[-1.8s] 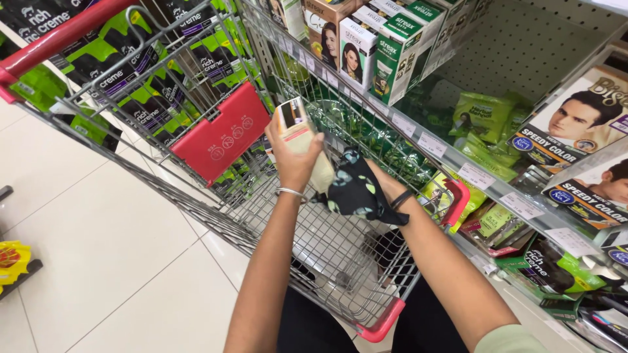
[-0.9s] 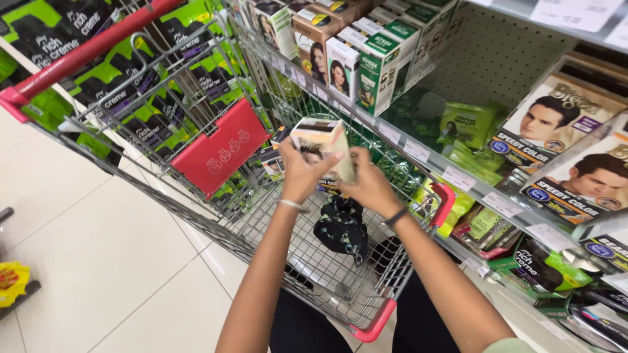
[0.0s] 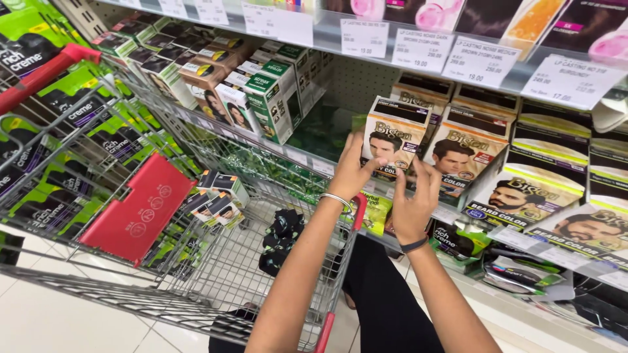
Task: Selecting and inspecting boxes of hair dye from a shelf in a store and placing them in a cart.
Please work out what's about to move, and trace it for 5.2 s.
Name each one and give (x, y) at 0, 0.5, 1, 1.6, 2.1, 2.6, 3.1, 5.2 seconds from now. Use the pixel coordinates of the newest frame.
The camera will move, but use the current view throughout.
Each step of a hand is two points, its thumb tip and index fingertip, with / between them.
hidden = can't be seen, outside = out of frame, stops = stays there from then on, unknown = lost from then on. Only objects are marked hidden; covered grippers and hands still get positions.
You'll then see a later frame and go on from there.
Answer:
Bigen Speedy Color hair dye box: (392, 140) (404, 136) (405, 139) (405, 140) (398, 143) (397, 146) (399, 148) (406, 154)
left hand: (384, 160)/(371, 126) (388, 162)/(377, 119) (409, 155)/(391, 98) (409, 153)/(395, 109) (399, 151)/(391, 113) (397, 146)/(386, 106) (402, 141)/(390, 108) (397, 77)/(413, 74)
right hand: (400, 171)/(414, 156) (423, 162)/(430, 148) (470, 161)/(485, 91) (468, 158)/(493, 84) (467, 160)/(484, 97) (452, 169)/(486, 81) (460, 171)/(475, 101) unknown

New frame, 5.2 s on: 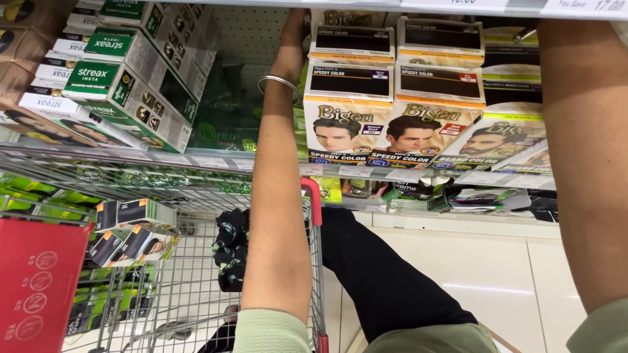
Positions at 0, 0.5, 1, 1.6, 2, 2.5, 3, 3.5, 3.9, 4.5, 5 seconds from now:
black floral cloth: (232, 250) (232, 250) (232, 250) (232, 250) (232, 250) (232, 250) (232, 250) (232, 250) (232, 250) (198, 297) (185, 269)
white-green men's hair dye box with dark top: (145, 245) (145, 245) (145, 245) (145, 245) (145, 245) (142, 250) (137, 245) (135, 237) (153, 247) (193, 236) (170, 254)
white-green men's hair dye box with dark top: (145, 214) (145, 214) (145, 214) (145, 214) (145, 214) (121, 228) (129, 233) (136, 236) (141, 239) hidden hidden
white-green hair dye box with black label: (107, 216) (107, 216) (107, 216) (107, 216) (107, 220) (108, 224) hidden hidden hidden (162, 231) hidden
left hand: (298, 8)/outside (305, 4)/(328, 1) (273, 19)/(306, 4) (276, 44)/(312, 39) (238, 73)/(259, 62) (128, 240)/(95, 233) (153, 261)/(90, 228) (153, 258)/(109, 227) (174, 265)/(133, 237) (193, 258)/(171, 239) (171, 250)/(142, 233)

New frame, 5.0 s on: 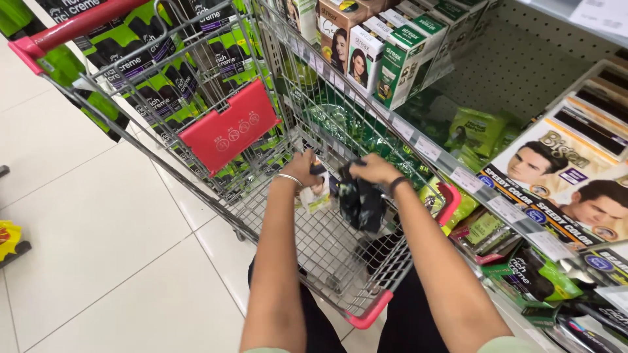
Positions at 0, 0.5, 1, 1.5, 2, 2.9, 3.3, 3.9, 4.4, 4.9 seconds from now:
black floral cloth: (360, 199) (367, 182) (355, 162) (342, 156) (363, 167) (360, 201) (366, 193) (360, 185) (374, 180) (367, 191)
white-green men's hair dye box with dark top: (316, 186) (338, 167) (336, 161) (324, 164) (337, 165) (331, 165) (338, 162) (334, 155) (346, 166) (343, 156)
left hand: (319, 184)/(311, 158) (340, 172)/(330, 145) (343, 168)/(338, 143) (324, 139)/(324, 141) (329, 138)/(330, 144) (314, 142)/(320, 140) (344, 140)/(324, 136) (320, 134)/(333, 131) (338, 139)/(346, 136) (346, 138)/(338, 129)
right hand: (353, 178)/(360, 178) (362, 146)/(366, 139) (357, 158)/(355, 144) (346, 171)/(341, 157) (353, 154)/(357, 142) (345, 166)/(349, 153) (359, 158)/(358, 154) (350, 156)/(361, 147) (361, 145)/(380, 143) (358, 154)/(362, 147)

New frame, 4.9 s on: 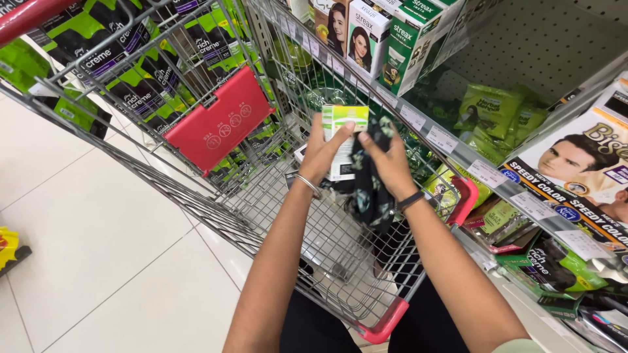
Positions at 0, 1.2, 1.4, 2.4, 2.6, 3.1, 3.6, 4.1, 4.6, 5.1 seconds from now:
black floral cloth: (371, 178) (367, 191) (364, 198) (351, 173) (356, 188) (354, 201) (353, 202) (359, 208) (396, 208) (396, 208)
white-green men's hair dye box with dark top: (343, 142) (338, 142) (335, 142) (325, 137) (344, 137) (342, 126) (353, 133) (341, 139) (410, 117) (504, 97)
left hand: (346, 122)/(336, 112) (337, 120)/(325, 115) (329, 119)/(314, 112) (322, 123)/(313, 126) (353, 135)/(332, 133) (338, 141)/(331, 110) (355, 155)/(339, 110) (342, 147)/(321, 110) (377, 125)/(377, 109) (449, 115)/(453, 86)
right hand: (359, 139)/(364, 131) (353, 163)/(355, 162) (348, 170)/(353, 168) (347, 153)/(355, 127) (355, 148)/(363, 119) (376, 130)/(349, 135) (374, 134)/(360, 145) (354, 155)/(368, 170) (392, 145)/(402, 123) (468, 124)/(495, 104)

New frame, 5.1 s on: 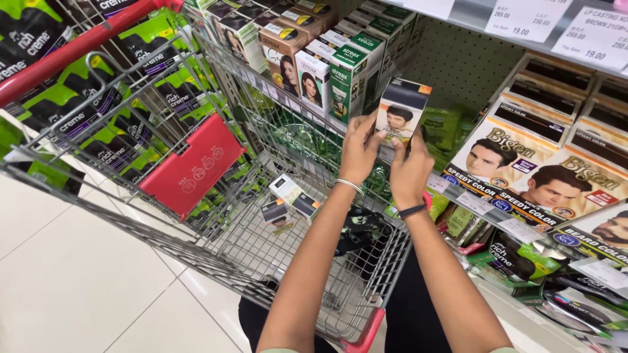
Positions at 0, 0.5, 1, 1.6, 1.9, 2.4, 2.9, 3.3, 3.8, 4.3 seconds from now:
black floral cloth: (359, 229) (359, 229) (359, 229) (359, 229) (359, 229) (359, 229) (329, 227) (313, 195) (299, 201) (297, 189)
white-green men's hair dye box with dark top: (400, 116) (416, 105) (436, 71) (410, 66) stops
white-green men's hair dye box with dark top: (306, 206) (306, 206) (306, 206) (306, 206) (306, 206) (304, 196) (283, 171) (288, 177) (288, 162) (291, 164)
left hand: (382, 134)/(379, 110) (388, 120)/(393, 109) (405, 101)/(412, 84) (402, 108)/(408, 94) (314, 150)/(314, 150) (301, 207)/(301, 171) (284, 181)/(266, 156) (286, 186)/(272, 158) (298, 172)/(284, 146) (293, 154)/(278, 137)
right hand: (397, 139)/(414, 120) (426, 140)/(429, 126) (427, 126)/(444, 99) (417, 128)/(441, 104) (332, 151)/(331, 144) (306, 198)/(309, 180) (335, 218)/(329, 193) (307, 152)/(313, 139) (308, 156)/(297, 142) (314, 148)/(304, 132)

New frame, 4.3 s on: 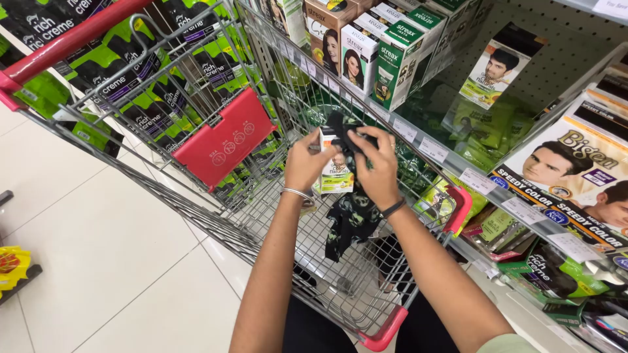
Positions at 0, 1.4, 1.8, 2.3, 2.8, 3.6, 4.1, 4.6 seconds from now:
black floral cloth: (351, 196) (349, 214) (339, 206) (351, 220) (344, 208) (344, 214) (346, 221) (333, 213)
white-green men's hair dye box with dark top: (336, 162) (348, 177) (306, 144) (344, 171) (307, 146) (310, 146) (335, 153) (311, 140)
left hand: (338, 151)/(323, 130) (359, 163)/(344, 149) (288, 131)/(294, 125) (354, 163)/(343, 143) (310, 136)/(290, 126) (315, 145)/(296, 135) (330, 148)/(329, 135) (312, 143)/(287, 125)
right hand: (363, 148)/(356, 129) (375, 146)/(368, 130) (328, 172)/(323, 153) (369, 140)/(368, 133) (341, 161)/(339, 153) (338, 165)/(336, 155) (359, 158)/(352, 164) (345, 170)/(332, 171)

